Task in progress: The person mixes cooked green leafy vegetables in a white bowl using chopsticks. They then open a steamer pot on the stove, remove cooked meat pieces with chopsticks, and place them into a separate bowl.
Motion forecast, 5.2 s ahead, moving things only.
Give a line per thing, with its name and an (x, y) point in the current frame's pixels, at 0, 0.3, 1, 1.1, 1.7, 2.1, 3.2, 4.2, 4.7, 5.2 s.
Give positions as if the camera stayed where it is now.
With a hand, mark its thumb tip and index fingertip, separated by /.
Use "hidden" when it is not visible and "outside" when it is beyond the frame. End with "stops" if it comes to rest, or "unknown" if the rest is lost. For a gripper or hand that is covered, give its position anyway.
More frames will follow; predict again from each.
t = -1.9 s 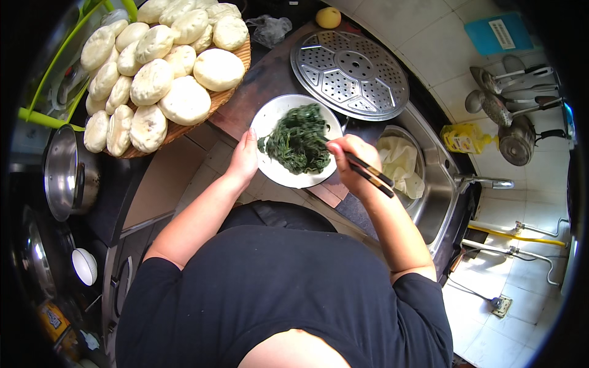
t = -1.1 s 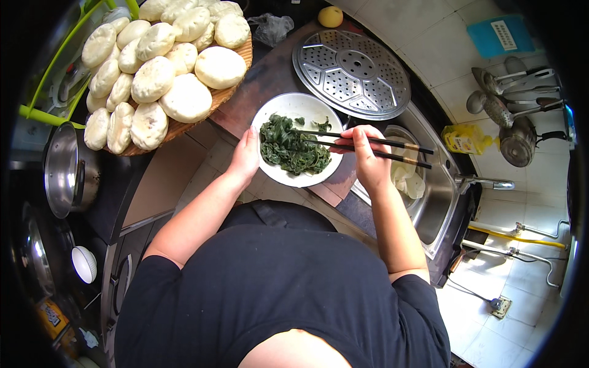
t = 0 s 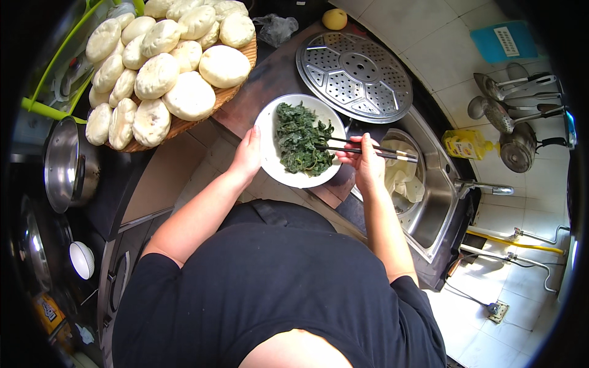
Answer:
pair of black chopsticks: (364, 149) (354, 152) (385, 141) (385, 145) (358, 152) (396, 139) (371, 153) (376, 165) (383, 163) (384, 151)
right hand: (370, 135)/(356, 139) (371, 142)/(355, 145) (408, 129)/(389, 131) (402, 129)/(385, 134) (379, 142)/(364, 145) (393, 119)/(378, 124) (382, 141)/(365, 143) (365, 152)/(356, 153) (392, 154)/(374, 152) (412, 144)/(390, 144)

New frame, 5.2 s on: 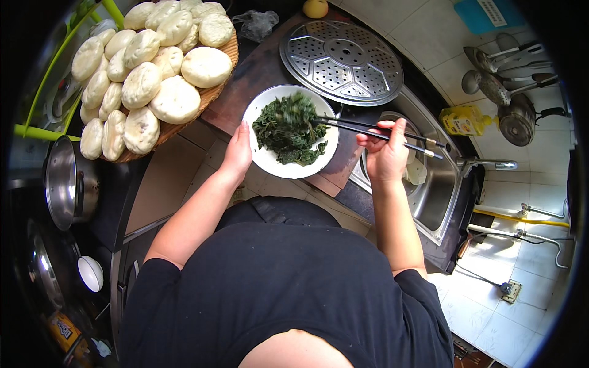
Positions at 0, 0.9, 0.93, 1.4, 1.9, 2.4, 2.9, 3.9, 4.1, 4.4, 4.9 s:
pair of black chopsticks: (377, 133) (362, 120) (363, 118) (379, 126) (361, 139) (341, 145) (344, 146) (361, 137) (358, 145) (365, 129) (335, 159)
right hand: (405, 123)/(383, 125) (392, 111)/(373, 115) (397, 111)/(379, 114) (396, 107)/(378, 116) (391, 126)/(374, 132) (359, 125)/(344, 136) (358, 128)/(344, 137) (339, 121)/(329, 126) (335, 135)/(326, 142) (350, 117)/(343, 120) (307, 149)/(308, 150)

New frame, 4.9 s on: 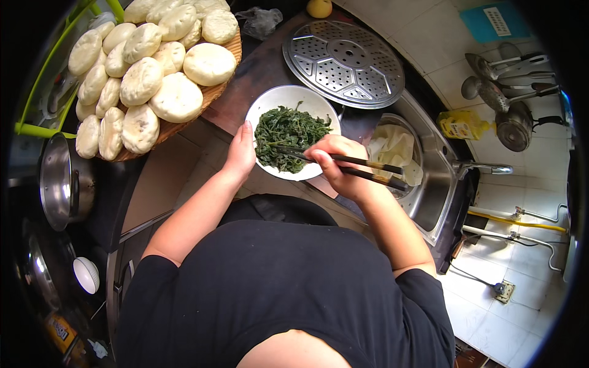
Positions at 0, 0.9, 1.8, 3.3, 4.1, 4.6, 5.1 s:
pair of black chopsticks: (341, 163) (355, 138) (361, 146) (377, 139) (361, 105) (358, 129) (363, 127)
right hand: (313, 152)/(314, 153) (372, 129)/(359, 132) (338, 133)/(335, 135) (362, 129)/(356, 133) (352, 95)/(341, 100) (336, 118)/(332, 120) (365, 114)/(351, 121)

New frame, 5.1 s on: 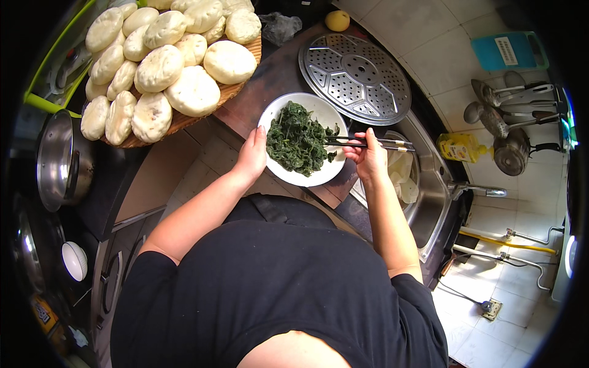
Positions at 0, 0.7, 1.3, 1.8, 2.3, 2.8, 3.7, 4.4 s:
pair of black chopsticks: (368, 143) (360, 156) (360, 173) (384, 154) (362, 151) (373, 150) (390, 138) (396, 143)
cooked leafy greens: (298, 138) (299, 138) (304, 145) (305, 141) (295, 142) (310, 142) stops
right hand: (372, 129)/(357, 135) (352, 138)/(342, 143) (343, 160)/(337, 165) (388, 139)/(374, 144) (349, 134)/(339, 138) (350, 135)/(349, 137) (381, 124)/(372, 126) (402, 130)/(387, 132)

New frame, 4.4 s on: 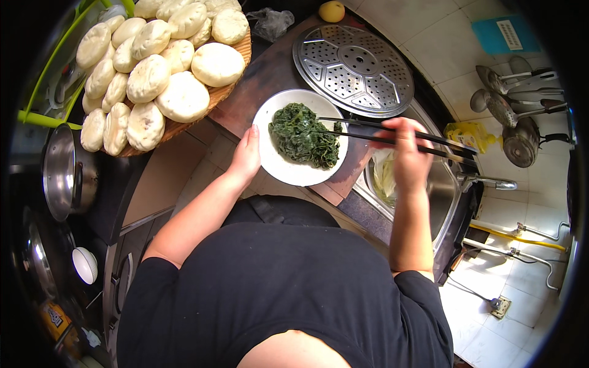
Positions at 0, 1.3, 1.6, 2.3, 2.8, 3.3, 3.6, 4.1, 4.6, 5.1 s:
pair of black chopsticks: (396, 136) (390, 132) (358, 151) (356, 154) (393, 148) (364, 154) (376, 144) (372, 139) (358, 150) (366, 152)
cooked leafy greens: (303, 136) (301, 138) (294, 144) (293, 147) (303, 135) (302, 134) (309, 132) (303, 133) stops
right hand: (401, 122)/(386, 125) (379, 117)/(368, 121) (342, 139)/(335, 144) (336, 141)/(332, 145) (390, 131)/(376, 135) (377, 143)/(360, 145) (396, 137)/(380, 139) (404, 133)/(387, 136) (345, 136)/(337, 143) (346, 139)/(343, 140)

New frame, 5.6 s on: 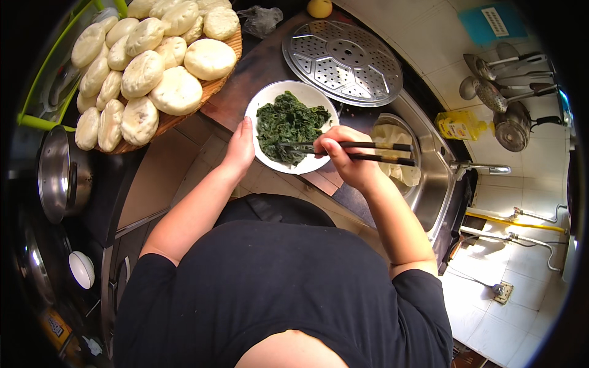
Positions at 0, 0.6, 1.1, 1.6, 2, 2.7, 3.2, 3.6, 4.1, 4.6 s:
pair of black chopsticks: (342, 150) (359, 122) (374, 141) (354, 139) (386, 121) (351, 142) (337, 120) (363, 138) (363, 142) (363, 145)
right hand: (330, 136)/(327, 139) (353, 108)/(338, 116) (342, 123)/(340, 122) (368, 127)/(351, 131) (378, 105)/(364, 114) (339, 131)/(332, 137) (339, 112)/(333, 115) (356, 124)/(347, 128) (361, 126)/(352, 133) (293, 193)/(306, 198)

